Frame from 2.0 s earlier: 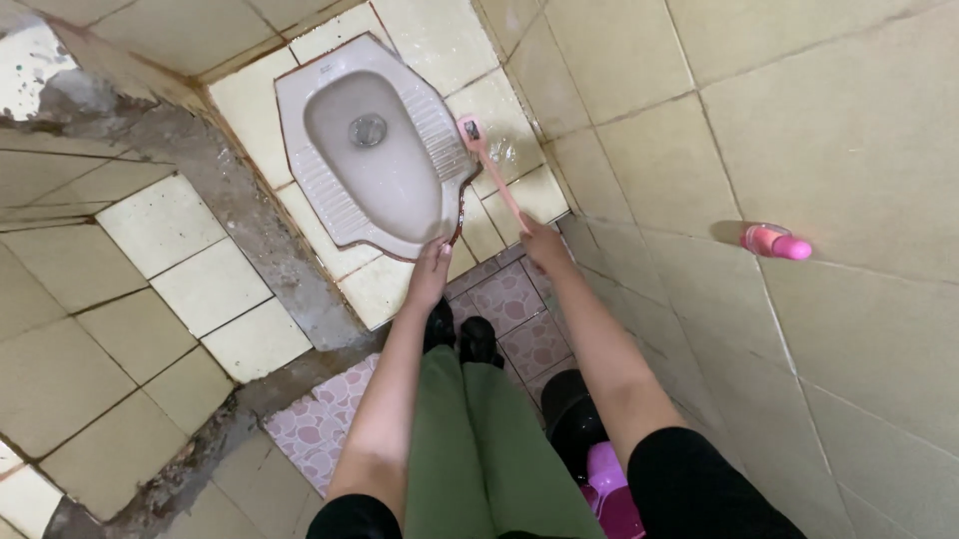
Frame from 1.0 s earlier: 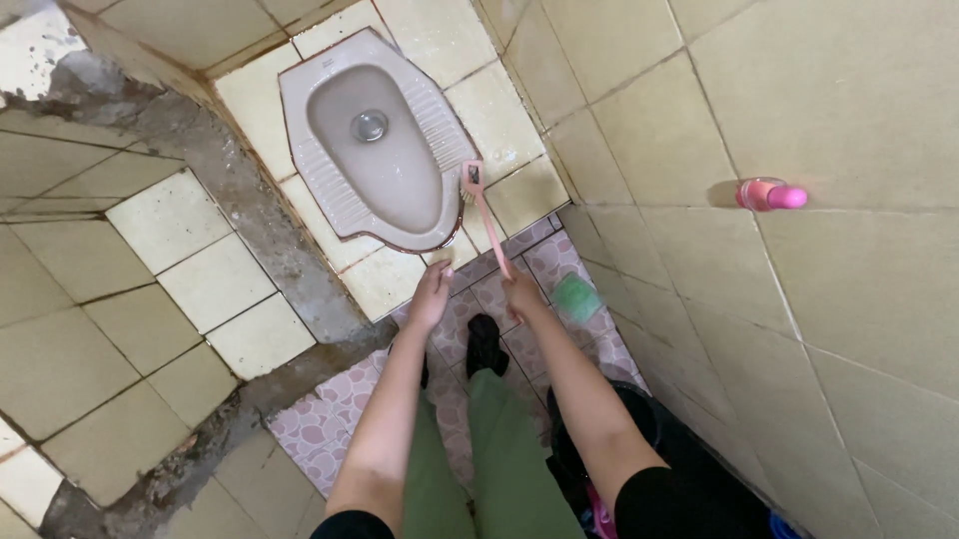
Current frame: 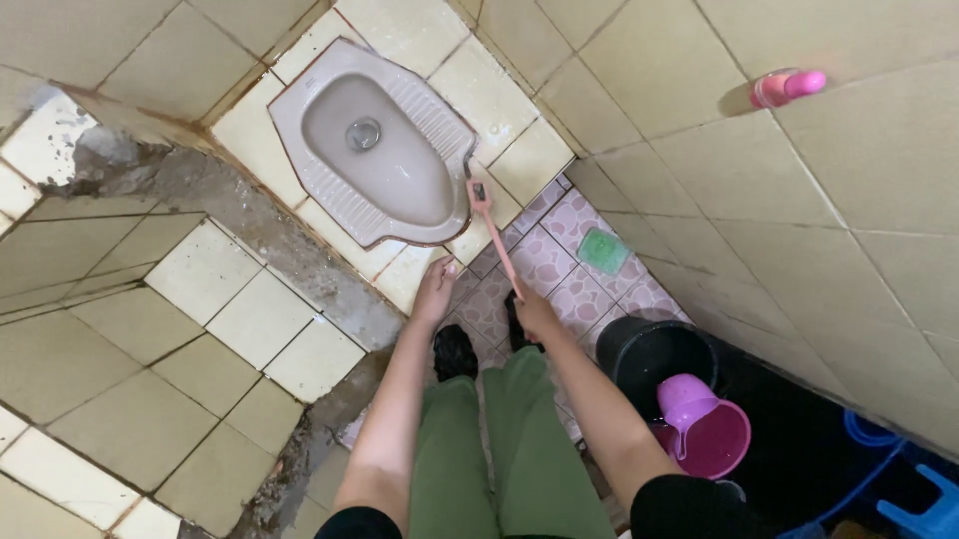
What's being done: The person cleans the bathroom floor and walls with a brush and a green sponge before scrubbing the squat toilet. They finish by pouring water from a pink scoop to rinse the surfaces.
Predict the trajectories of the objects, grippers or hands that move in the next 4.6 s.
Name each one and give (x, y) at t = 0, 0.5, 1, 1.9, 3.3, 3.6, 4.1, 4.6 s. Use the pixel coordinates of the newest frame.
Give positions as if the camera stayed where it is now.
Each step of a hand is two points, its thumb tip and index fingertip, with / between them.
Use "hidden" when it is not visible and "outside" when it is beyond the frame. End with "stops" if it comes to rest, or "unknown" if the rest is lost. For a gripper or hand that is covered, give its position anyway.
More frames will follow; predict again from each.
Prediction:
pink long-handled scrub brush: (494, 235) (499, 195) (528, 189) (507, 195) (540, 234) (552, 212) (535, 232) (559, 185)
left hand: (452, 268)/(452, 258) (464, 255)/(463, 245) (475, 252)/(474, 243) (460, 249)/(460, 243) (482, 244)/(483, 238) (495, 250)/(495, 243) (478, 257)/(478, 250) (452, 288)/(447, 273)
right hand: (517, 300)/(517, 275) (526, 255)/(519, 234) (551, 253)/(550, 235) (521, 261)/(524, 241) (532, 298)/(540, 275) (532, 270)/(547, 247) (525, 294)/(534, 271) (560, 249)/(563, 227)

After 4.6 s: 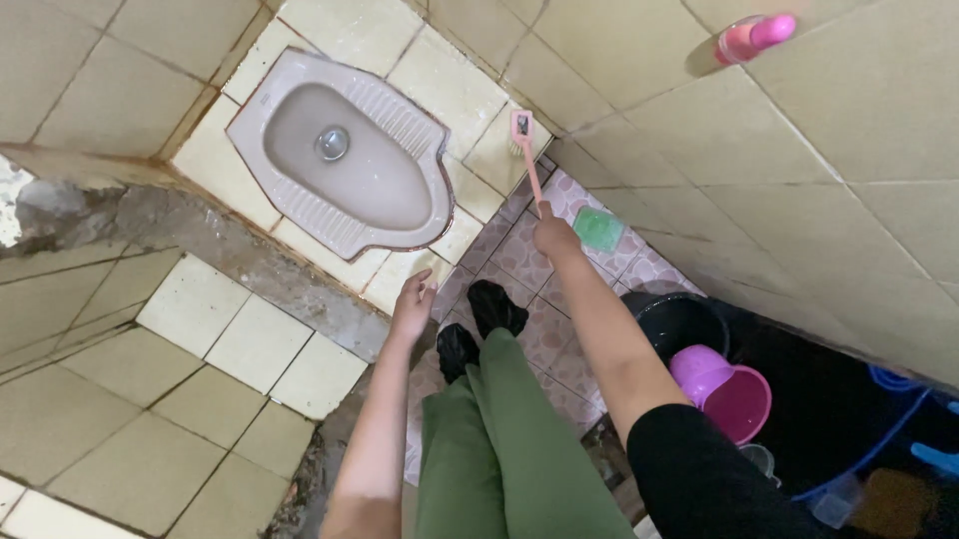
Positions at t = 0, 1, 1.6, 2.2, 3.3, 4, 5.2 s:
pink long-handled scrub brush: (532, 165) (473, 260) (476, 289) (474, 293) (453, 286) (401, 285) (650, 257)
left hand: (434, 286)/(428, 271) (420, 297)/(414, 283) (442, 310)/(440, 299) (440, 299)/(437, 290) (418, 322)/(418, 313) (382, 338)/(384, 329) (589, 288)/(584, 281)
right hand: (541, 231)/(542, 207) (502, 331)/(495, 303) (505, 358)/(501, 329) (503, 368)/(500, 338) (521, 333)/(496, 316) (482, 318)/(450, 301) (673, 298)/(662, 289)

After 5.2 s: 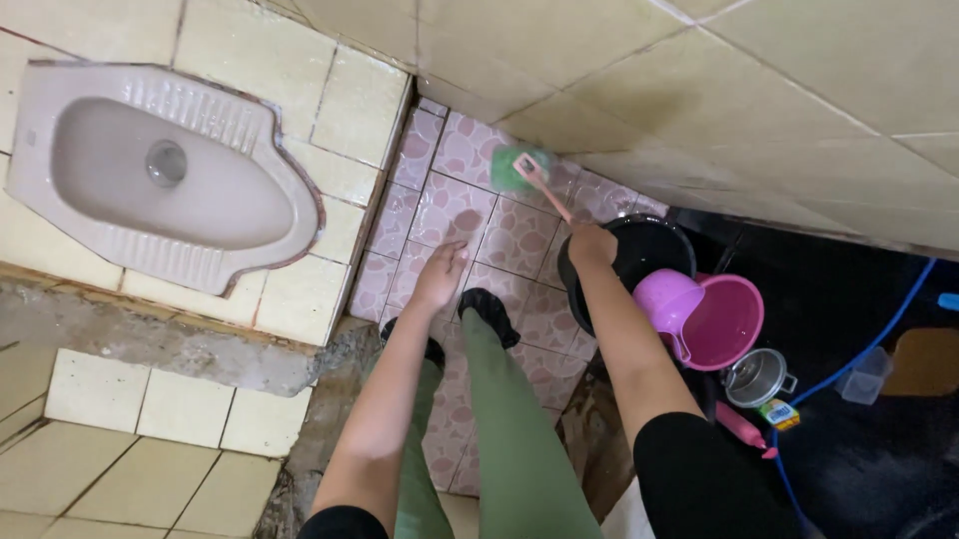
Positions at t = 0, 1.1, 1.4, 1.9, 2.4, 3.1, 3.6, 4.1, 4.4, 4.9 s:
pink long-handled scrub brush: (545, 189) (278, 322) (246, 350) (197, 385) (186, 411) (180, 408) (273, 423) (163, 424) (284, 430) (264, 381)
left hand: (464, 254)/(463, 243) (243, 403)/(244, 387) (233, 451)/(234, 434) (230, 468)/(230, 450) (232, 474)/(236, 456) (214, 485)/(219, 463) (223, 478)/(230, 457) (217, 485)/(227, 458) (240, 476)/(252, 451) (251, 477)/(261, 453)
right hand: (581, 232)/(570, 222) (343, 329)/(355, 318) (340, 355)/(318, 345) (281, 398)/(253, 380) (277, 422)/(252, 406) (269, 420)/(242, 403) (360, 447)/(330, 429) (258, 444)/(233, 420) (376, 457)/(349, 435) (348, 411)/(324, 390)

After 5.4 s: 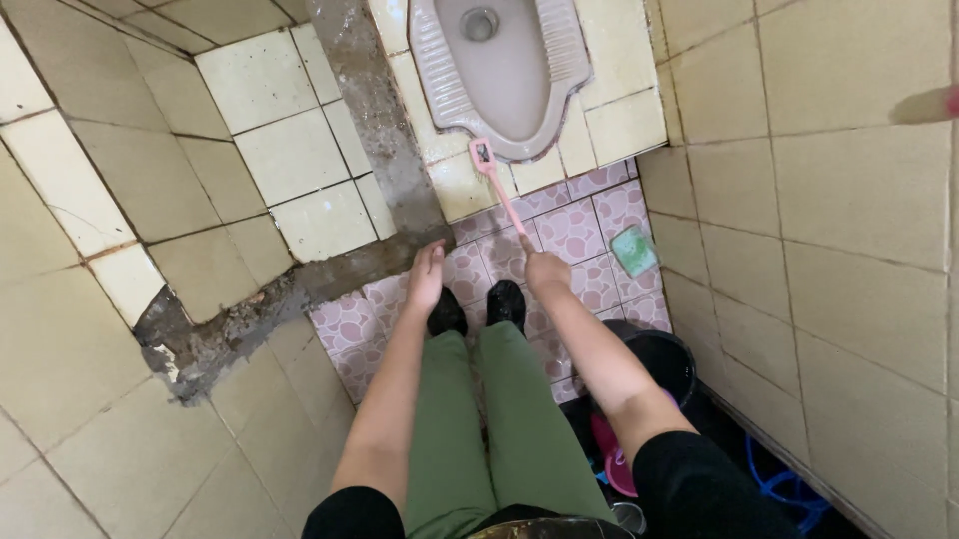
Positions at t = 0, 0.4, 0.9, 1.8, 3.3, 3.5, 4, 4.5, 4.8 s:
pink long-handled scrub brush: (501, 190) (531, 213) (562, 196) (575, 189) (614, 202) (645, 171) (617, 159) (548, 218) (488, 196)
left hand: (437, 249)/(441, 242) (445, 248)/(447, 241) (461, 239)/(463, 232) (495, 229)/(495, 223) (516, 224)/(515, 218) (515, 224)/(514, 217) (518, 221)/(517, 215) (489, 225)/(489, 220) (452, 227)/(455, 220)
right hand: (539, 261)/(525, 234) (563, 291)/(551, 261) (578, 277)/(571, 249) (587, 263)/(582, 242) (634, 275)/(626, 252) (646, 240)/(644, 215) (624, 229)/(621, 204) (574, 296)/(568, 269) (527, 265)/(514, 242)

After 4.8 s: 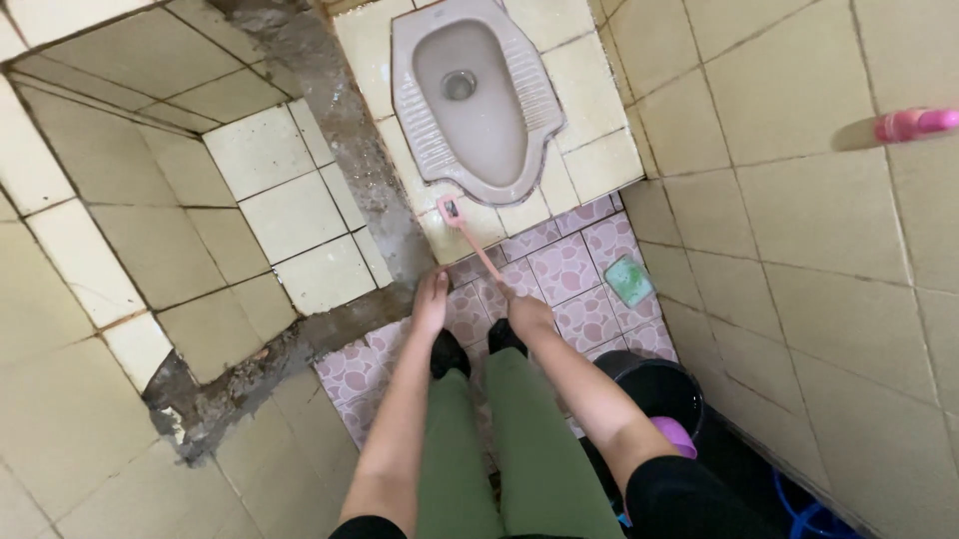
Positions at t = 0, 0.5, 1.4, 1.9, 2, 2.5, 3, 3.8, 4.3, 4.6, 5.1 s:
pink long-handled scrub brush: (474, 243) (444, 240) (454, 246) (449, 233) (438, 215) (418, 160) (423, 163) (401, 129) (417, 125) (426, 144) (407, 110)
left hand: (440, 275)/(444, 268) (417, 290)/(421, 282) (407, 295)/(413, 287) (399, 292)/(404, 286) (396, 289)/(401, 284) (381, 254)/(386, 248) (384, 227)/(388, 222) (382, 202)/(387, 196) (407, 191)/(410, 185) (397, 183)/(399, 176) (397, 188)/(399, 183)
right hand: (517, 304)/(503, 283) (506, 286)/(485, 267) (505, 297)/(486, 276) (500, 287)/(483, 265) (484, 267)/(469, 245) (472, 211)/(453, 189) (478, 218)/(470, 193) (456, 177)/(440, 163) (471, 175)/(455, 157) (477, 197)/(462, 177) (453, 161)/(438, 142)

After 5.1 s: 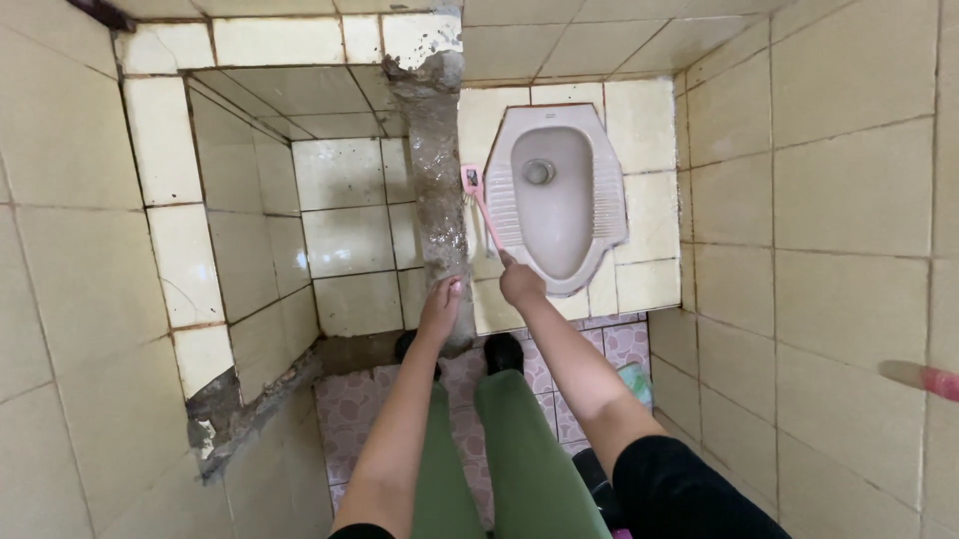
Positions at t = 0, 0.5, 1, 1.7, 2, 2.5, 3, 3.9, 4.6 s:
pink long-handled scrub brush: (485, 214) (497, 216) (495, 268) (496, 253) (491, 193) (501, 273) (492, 156) (493, 197) (490, 174)
left hand: (456, 285)/(457, 277) (454, 279)/(455, 272) (457, 276)/(459, 269) (458, 264)/(460, 258) (456, 265)/(457, 259) (465, 260)/(465, 253) (456, 260)/(458, 253) (460, 251)/(462, 242) (450, 265)/(451, 258)
right hand: (512, 273)/(502, 249) (530, 283)/(521, 258) (526, 342)/(518, 313) (524, 323)/(518, 294) (517, 257)/(511, 234) (530, 343)/(522, 309) (525, 221)/(513, 195) (508, 273)/(508, 242) (526, 240)/(515, 212)

